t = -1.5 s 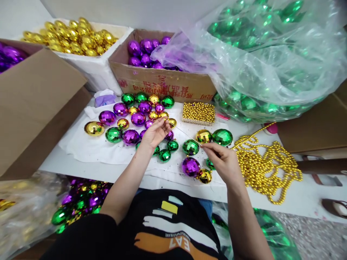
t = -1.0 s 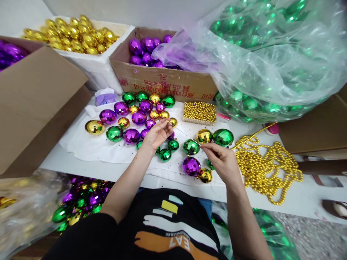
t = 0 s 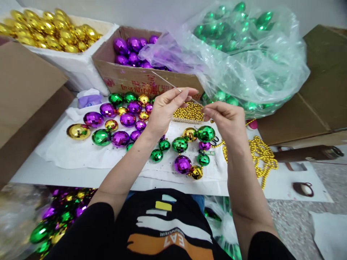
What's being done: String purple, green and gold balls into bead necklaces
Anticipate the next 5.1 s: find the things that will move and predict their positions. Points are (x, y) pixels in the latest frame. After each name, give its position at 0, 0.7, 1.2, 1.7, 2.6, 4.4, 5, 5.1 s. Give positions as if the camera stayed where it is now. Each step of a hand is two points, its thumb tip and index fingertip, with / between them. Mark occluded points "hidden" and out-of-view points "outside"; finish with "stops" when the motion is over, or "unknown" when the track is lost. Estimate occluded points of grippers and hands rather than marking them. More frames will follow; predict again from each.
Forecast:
long threading needle: (178, 89) (197, 101) (212, 110) (227, 108) (152, 149) (173, 168) (166, 175) (166, 177)
strand of purple, green and gold balls: (193, 150) (196, 147) (176, 171) (174, 162) stops
large purple faceted ball: (120, 139) (120, 139) (120, 139) (120, 139) (120, 139) (150, 158) (150, 163) (150, 163)
left hand: (183, 91)/(187, 82) (204, 147)/(199, 134) (174, 171)/(166, 156) (159, 165)/(160, 159) (152, 145)/(162, 147) (157, 165)/(145, 149) (156, 169)/(145, 154) (156, 170)/(144, 154)

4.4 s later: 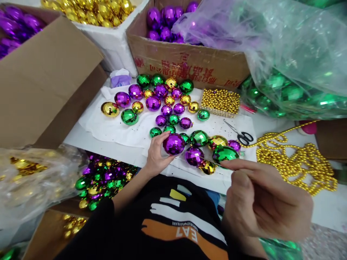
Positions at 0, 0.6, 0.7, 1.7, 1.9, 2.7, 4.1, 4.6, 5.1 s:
long threading needle: (205, 159) (196, 165) (196, 167) (185, 166) (181, 163) (182, 160) (188, 157) (189, 166) (187, 170)
large purple faceted ball: (173, 144) (172, 148) (172, 149) (174, 151) stops
left hand: (178, 153)/(169, 134) (177, 156)/(169, 139) (176, 157)/(168, 139) (178, 159)/(171, 141) (178, 159)/(171, 141) (178, 161)/(169, 141) (178, 162)/(170, 141) stops
right hand: (226, 173)/(225, 177) (216, 183)/(217, 190) (218, 184)/(218, 192) (191, 174)/(186, 172) (187, 174)/(182, 171) (188, 168)/(187, 168) (196, 158)/(196, 159) (205, 176)/(200, 180) (198, 181)/(192, 185)

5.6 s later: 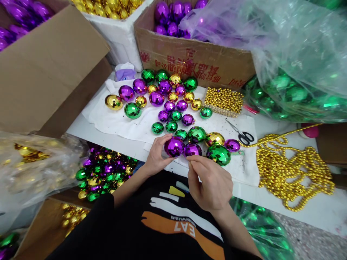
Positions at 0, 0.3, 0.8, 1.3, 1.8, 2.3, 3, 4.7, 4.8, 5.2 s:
long threading needle: (185, 157) (183, 156) (187, 156) (191, 156) (188, 151) (183, 153) (172, 159) hidden hidden (183, 174)
large purple faceted ball: (174, 147) (175, 147) (176, 144) (172, 132) (167, 132) (168, 138) (167, 145) (172, 149) stops
left hand: (178, 156)/(172, 136) (178, 156)/(172, 137) (177, 152)/(175, 134) (160, 124)/(164, 122) (166, 138)/(165, 116) (159, 132)/(166, 130) (159, 138)/(168, 139) (164, 142)/(175, 142) stops
right hand: (190, 165)/(186, 165) (188, 164)/(185, 162) (195, 166)/(191, 167) (198, 170)/(198, 171) (195, 160)/(194, 160) (193, 161)/(191, 158) (178, 167)/(171, 165) unknown

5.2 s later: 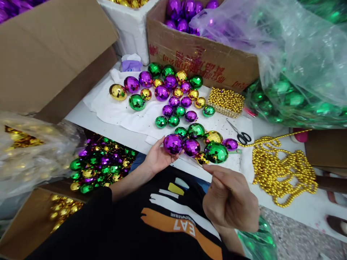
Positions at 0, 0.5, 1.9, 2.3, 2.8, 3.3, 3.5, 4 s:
long threading needle: (193, 160) (195, 159) (196, 158) (195, 159) (195, 164) (199, 164) (198, 162) (185, 158)
large purple faceted ball: (173, 144) (173, 144) (171, 142) (166, 139) (167, 140) stops
left hand: (165, 137)/(176, 138) (166, 136)/(176, 137) (163, 135)/(175, 137) (156, 132)/(170, 133) (157, 133)/(171, 134) (157, 132)/(171, 133) (158, 133)/(171, 134) (159, 134)/(173, 136)
right hand: (211, 176)/(209, 172) (210, 175)/(210, 173) (207, 172)/(207, 170) (206, 173)/(208, 171) (207, 182)/(206, 182) (212, 180)/(212, 180) (207, 176)/(206, 175) (188, 163)/(186, 160)

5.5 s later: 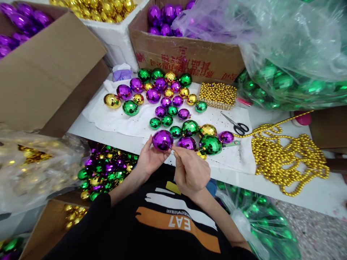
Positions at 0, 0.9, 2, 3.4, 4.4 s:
long threading needle: (171, 149) (170, 148) (287, 59) (235, 103) (210, 105)
large purple faceted ball: (163, 140) (166, 141) (283, 85) (242, 108) (242, 108)
left hand: (153, 136)/(164, 136) (156, 136)/(167, 138) (221, 55)/(224, 56) (190, 91)/(191, 90) (182, 98)/(183, 95)
right hand: (176, 156)/(172, 152) (176, 152)/(171, 149) (346, 20)/(309, 49) (248, 108)/(244, 111) (233, 112)/(230, 114)

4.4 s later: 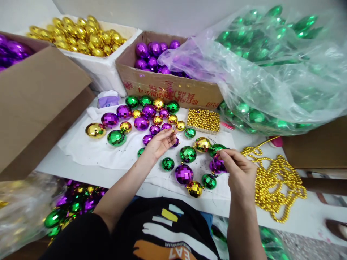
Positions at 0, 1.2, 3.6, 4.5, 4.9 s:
long threading needle: (198, 142) (208, 124) (265, 100) (229, 137) (226, 135)
strand of purple, green and gold balls: (198, 165) (198, 165) (203, 184) stops
large purple faceted ball: (219, 164) (210, 160) (201, 125) (206, 153) (206, 153)
left hand: (171, 132)/(172, 129) (205, 123)/(201, 123) (193, 129)/(196, 126) (111, 131)/(113, 129) (128, 131)/(126, 121)
right hand: (220, 152)/(218, 152) (214, 138)/(211, 133) (308, 60)/(311, 70) (235, 146)/(241, 143) (236, 144)/(244, 149)

